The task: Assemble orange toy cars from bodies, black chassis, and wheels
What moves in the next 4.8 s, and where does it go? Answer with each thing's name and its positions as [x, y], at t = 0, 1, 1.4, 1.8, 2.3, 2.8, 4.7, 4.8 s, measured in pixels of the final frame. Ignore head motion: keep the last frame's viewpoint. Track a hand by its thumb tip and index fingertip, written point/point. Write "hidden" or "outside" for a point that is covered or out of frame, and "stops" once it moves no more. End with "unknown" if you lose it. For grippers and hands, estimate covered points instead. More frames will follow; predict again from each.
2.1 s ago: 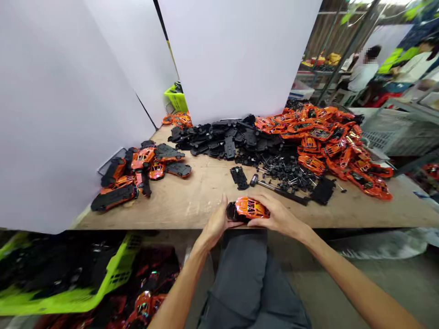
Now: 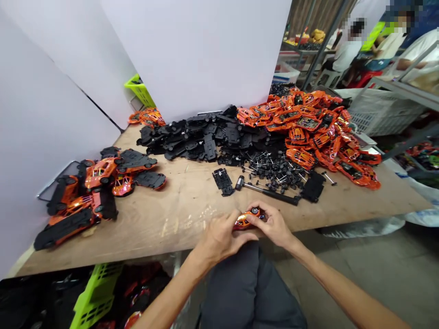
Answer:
orange toy car with black chassis: [248, 219] [233, 221] [238, 223] [247, 222] [242, 254] [240, 248] [239, 218] [240, 216]
small black-handled mallet: [265, 192] [265, 192] [265, 192] [265, 192] [259, 192] [274, 213] [277, 205] [277, 205]
left hand: [253, 234]/[246, 223] [240, 223]/[235, 217] [237, 221]/[239, 223] [245, 237]/[246, 222] [244, 252]/[250, 248] [241, 249]/[249, 241] unknown
right hand: [247, 217]/[248, 215] [248, 223]/[237, 219] [244, 221]/[243, 217] [242, 215]/[243, 213] [260, 192]/[261, 191] [276, 223]/[259, 214] [247, 227]/[253, 213] [247, 225]/[252, 212]

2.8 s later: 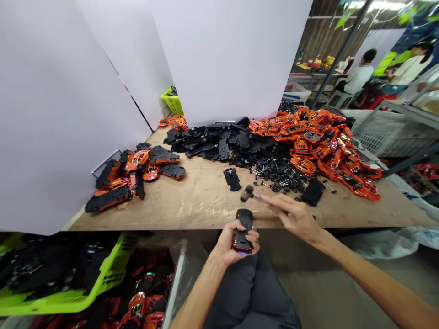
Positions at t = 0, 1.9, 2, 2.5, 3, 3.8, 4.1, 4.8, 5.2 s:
orange toy car with black chassis: [242, 230] [244, 206] [245, 204] [243, 199] [243, 198] [235, 197] [232, 198] [211, 187] [213, 184]
right hand: [274, 210]/[260, 201] [250, 214]/[255, 204] [250, 212]/[255, 204] [244, 204]/[250, 198] [250, 202]/[254, 196] [253, 214]/[258, 197] [240, 202]/[238, 197] [226, 176]/[226, 170] [231, 176]/[238, 173]

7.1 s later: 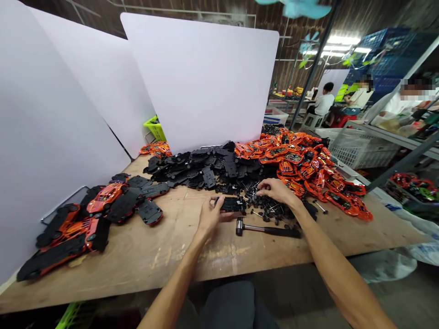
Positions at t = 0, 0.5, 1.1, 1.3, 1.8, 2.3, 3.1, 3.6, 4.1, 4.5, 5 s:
black car chassis: [228, 205] [230, 210] [229, 211] [230, 207] [233, 209] [231, 209] [208, 244] [208, 242] hidden hidden hidden
orange car body: [287, 169] [287, 169] [287, 169] [287, 169] [290, 166] [287, 164] [218, 230] [217, 232] [216, 233] [213, 234] [226, 236]
metal axle with black wheels: [257, 192] [266, 184] [251, 183] [227, 205] [223, 207] [219, 208] hidden hidden hidden hidden hidden
left hand: [225, 196]/[221, 199] [224, 201]/[221, 204] [223, 201]/[221, 206] [223, 202]/[223, 207] [228, 203]/[224, 206] [225, 202]/[221, 206] [196, 220]/[199, 229] [206, 222]/[201, 230] [207, 221]/[201, 231] [207, 226]/[200, 233] [221, 229]/[215, 233]
right hand: [253, 192]/[256, 192] [265, 176]/[264, 179] [250, 189]/[252, 187] [232, 211]/[230, 192] [282, 167]/[283, 161] [277, 166]/[287, 161] [220, 240]/[209, 224] [218, 241]/[212, 229] [217, 243]/[214, 229] [215, 247]/[213, 230] [229, 249]/[226, 228]

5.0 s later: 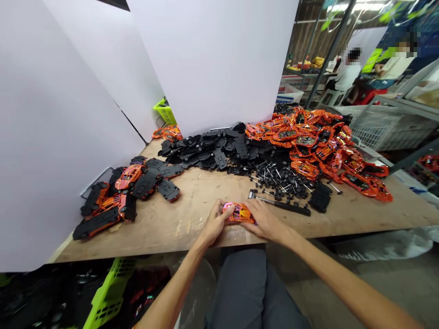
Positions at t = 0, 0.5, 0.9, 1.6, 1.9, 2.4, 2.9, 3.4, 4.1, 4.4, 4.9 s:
small black-handled mallet: [278, 203] [278, 203] [278, 203] [278, 203] [278, 203] [278, 203] [278, 203] [278, 203] [278, 203] [271, 196] [265, 200]
black car chassis: hidden [244, 208] [246, 212] [247, 214] [246, 214] hidden hidden hidden hidden [253, 232] [246, 250]
orange car body: [237, 213] [245, 212] [247, 217] [248, 218] [247, 216] [251, 214] [260, 214] [250, 206] [256, 212] [249, 235] [247, 274]
left hand: [234, 205]/[228, 208] [239, 217]/[238, 211] [247, 219]/[247, 218] [249, 218]/[245, 220] [247, 219]/[246, 219] [253, 227]/[250, 221] [254, 222]/[250, 220] [250, 208]/[246, 204] [252, 223]/[252, 215] [258, 251]/[257, 242] [244, 252]/[254, 243]
right hand: [241, 223]/[238, 205] [250, 218]/[248, 208] [252, 217]/[250, 211] [251, 216]/[252, 213] [250, 214]/[252, 211] [250, 214]/[251, 212] [255, 218]/[257, 211] [257, 212]/[253, 205] [254, 214]/[251, 209] [259, 203]/[257, 199] [259, 198]/[258, 198]

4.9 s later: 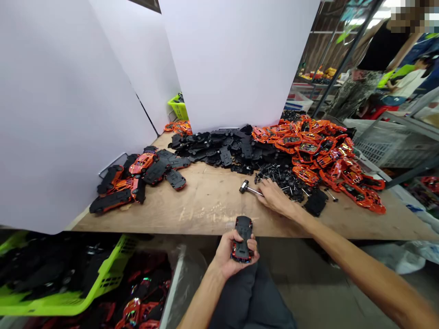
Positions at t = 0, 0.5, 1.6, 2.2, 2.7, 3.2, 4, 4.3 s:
small black-handled mallet: [264, 196] [275, 225] [274, 209] stops
black car chassis: [242, 239] [243, 238] [243, 250] [240, 221] [231, 215] [190, 180] [145, 150] [145, 150]
orange car body: [241, 256] [241, 257] [255, 268] [240, 215] [232, 209] [194, 169] [145, 148] [145, 148]
black car chassis: hidden hidden hidden hidden hidden hidden [244, 162] [230, 187]
left hand: [240, 240]/[249, 234] [238, 239]/[249, 234] [250, 240]/[253, 236] [244, 218]/[244, 208] [240, 214]/[237, 205] [203, 180]/[199, 177] [235, 162]/[236, 164] [230, 178]/[227, 180]
right hand: [259, 195]/[258, 195] [268, 223]/[253, 213] [271, 207]/[265, 200] [253, 216]/[254, 209] [254, 213]/[251, 203] [260, 203]/[269, 185] [256, 161]/[251, 162] [299, 165]/[298, 164]

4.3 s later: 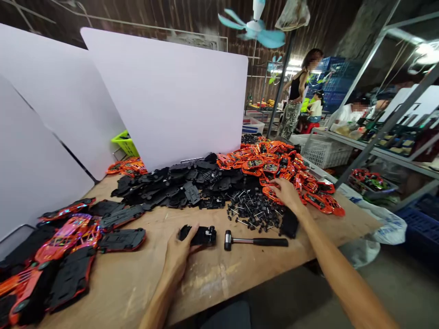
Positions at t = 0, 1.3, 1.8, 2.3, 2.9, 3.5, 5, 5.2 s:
black car chassis: [199, 236] [210, 250] [207, 261] [206, 261] [202, 266] [190, 274] [222, 270] [225, 267]
orange car body: [272, 194] [272, 194] [272, 194] [276, 196] [272, 200] [206, 257] [224, 276] [226, 274]
metal axle with black wheels: hidden [259, 193] [204, 251] [192, 262] [189, 268] hidden hidden hidden
left hand: [197, 224]/[194, 227] [201, 242]/[198, 246] [208, 253]/[202, 254] [196, 258]/[193, 259] [196, 258]/[187, 267] [177, 252]/[194, 258] [225, 279]/[227, 273] [230, 284]/[230, 275]
right hand: [267, 188]/[265, 187] [256, 198]/[258, 197] [207, 273]/[204, 241] [276, 194]/[280, 190] [268, 206]/[268, 199] [216, 262]/[203, 244] [232, 278]/[231, 266] [231, 272]/[230, 266]

